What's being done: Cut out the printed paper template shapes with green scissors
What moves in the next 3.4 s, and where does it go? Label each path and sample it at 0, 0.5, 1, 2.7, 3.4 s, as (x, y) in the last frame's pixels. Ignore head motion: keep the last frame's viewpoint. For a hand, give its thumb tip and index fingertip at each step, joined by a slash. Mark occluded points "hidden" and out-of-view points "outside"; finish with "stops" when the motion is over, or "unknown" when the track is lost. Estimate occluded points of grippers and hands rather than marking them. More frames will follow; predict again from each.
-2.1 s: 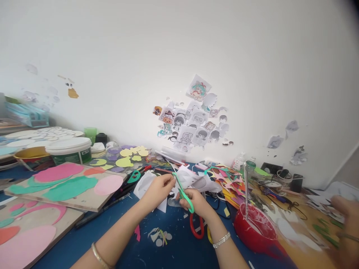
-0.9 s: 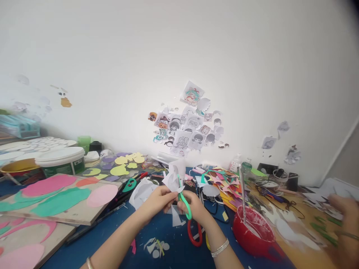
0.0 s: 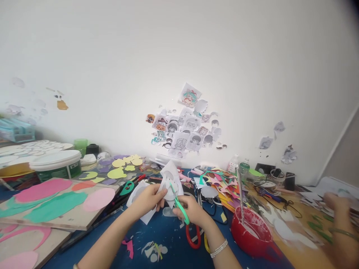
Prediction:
left hand: (169, 189)/(165, 200) (174, 187)/(170, 199) (174, 186)/(169, 196) (174, 185)/(170, 192) (174, 185)/(170, 193)
right hand: (172, 214)/(175, 213) (177, 206)/(173, 210) (172, 205)/(176, 206) (175, 204)/(173, 186) unknown

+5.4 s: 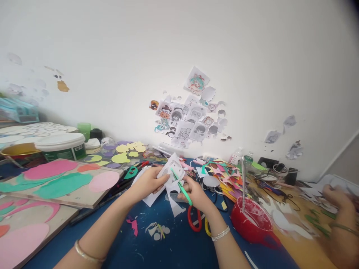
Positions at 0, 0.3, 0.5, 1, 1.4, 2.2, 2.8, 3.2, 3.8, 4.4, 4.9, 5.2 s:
green scissors: hidden hidden (181, 184) (182, 188) (184, 193) (183, 189) (182, 190) (182, 190) (181, 190) stops
white printed paper template: (172, 175) (175, 173) (174, 172) (176, 176) (177, 175) (183, 178) (182, 179) (182, 179) (182, 178) (181, 177) stops
left hand: (172, 175)/(165, 182) (175, 173)/(172, 178) (177, 171)/(174, 181) (168, 168)/(166, 172) (168, 169)/(167, 175) (175, 177)/(175, 182) (174, 176)/(172, 184) (174, 177)/(172, 184) (174, 177)/(171, 184) (175, 175)/(171, 182) (174, 174)/(169, 182) (173, 172)/(170, 181)

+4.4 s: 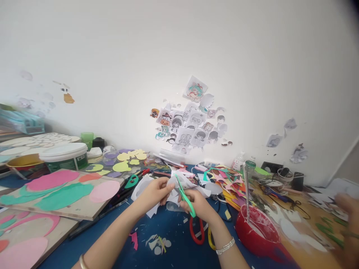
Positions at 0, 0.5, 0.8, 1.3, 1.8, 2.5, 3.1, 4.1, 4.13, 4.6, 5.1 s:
white printed paper template: (182, 185) (181, 186) (180, 184) (180, 184) (180, 185) (180, 186) (182, 183) (182, 183) (182, 183) (182, 185) (177, 176)
right hand: (179, 204)/(180, 206) (178, 205)/(178, 205) (177, 205)/(179, 205) (177, 203)/(176, 204) (176, 204)/(174, 202) (175, 204)/(174, 202) (181, 199)/(176, 201) (178, 203)/(177, 198) (178, 203)/(177, 198) (178, 206)/(179, 204) (179, 204)/(175, 200)

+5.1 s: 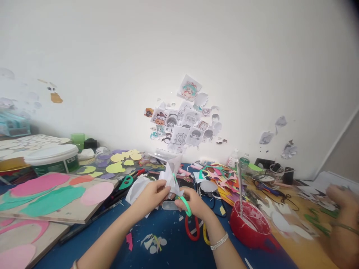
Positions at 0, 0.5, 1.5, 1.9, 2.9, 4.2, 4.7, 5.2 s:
left hand: (171, 187)/(166, 197) (171, 184)/(169, 196) (172, 181)/(168, 195) (172, 181)/(169, 194) (170, 179)/(168, 187) (172, 179)/(171, 186) stops
right hand: (174, 203)/(170, 199) (173, 204)/(173, 201) (170, 200)/(169, 194) (170, 196)/(170, 193) (166, 201)/(168, 198) (168, 199)/(170, 196) stops

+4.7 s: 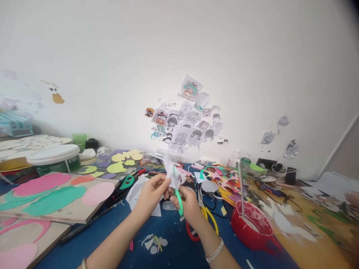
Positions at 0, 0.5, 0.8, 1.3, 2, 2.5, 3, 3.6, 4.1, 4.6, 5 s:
green scissors: (178, 194) (178, 195) (178, 195) (177, 192) (183, 199) (183, 201) (180, 198) stops
white printed paper template: (173, 173) (174, 174) (174, 176) (170, 179) (169, 186) (172, 188) (174, 188) stops
left hand: (172, 179)/(171, 186) (172, 178)/(171, 185) (171, 178)/(169, 184) (164, 173)/(163, 177) (160, 175)/(161, 173) (165, 177)/(167, 177) (170, 180)/(171, 176) stops
right hand: (169, 199)/(169, 195) (170, 199)/(171, 199) (170, 198)/(171, 199) (170, 197)/(172, 201) (186, 205)/(179, 212) (185, 205)/(183, 217) (179, 203)/(177, 212) (178, 205)/(178, 209) stops

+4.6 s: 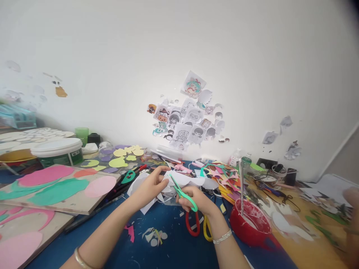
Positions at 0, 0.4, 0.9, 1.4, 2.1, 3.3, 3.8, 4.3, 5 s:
left hand: (170, 178)/(172, 172) (170, 179)/(172, 172) (166, 173)/(169, 172) (177, 178)/(172, 186) (171, 176)/(166, 189) (171, 176)/(167, 186) (171, 176)/(166, 188) (171, 175)/(164, 187) (174, 177)/(167, 189)
right hand: (178, 201)/(179, 206) (177, 200)/(179, 206) (177, 196)/(177, 199) (174, 194)/(175, 195) (171, 197)/(173, 198) (171, 196)/(173, 197) stops

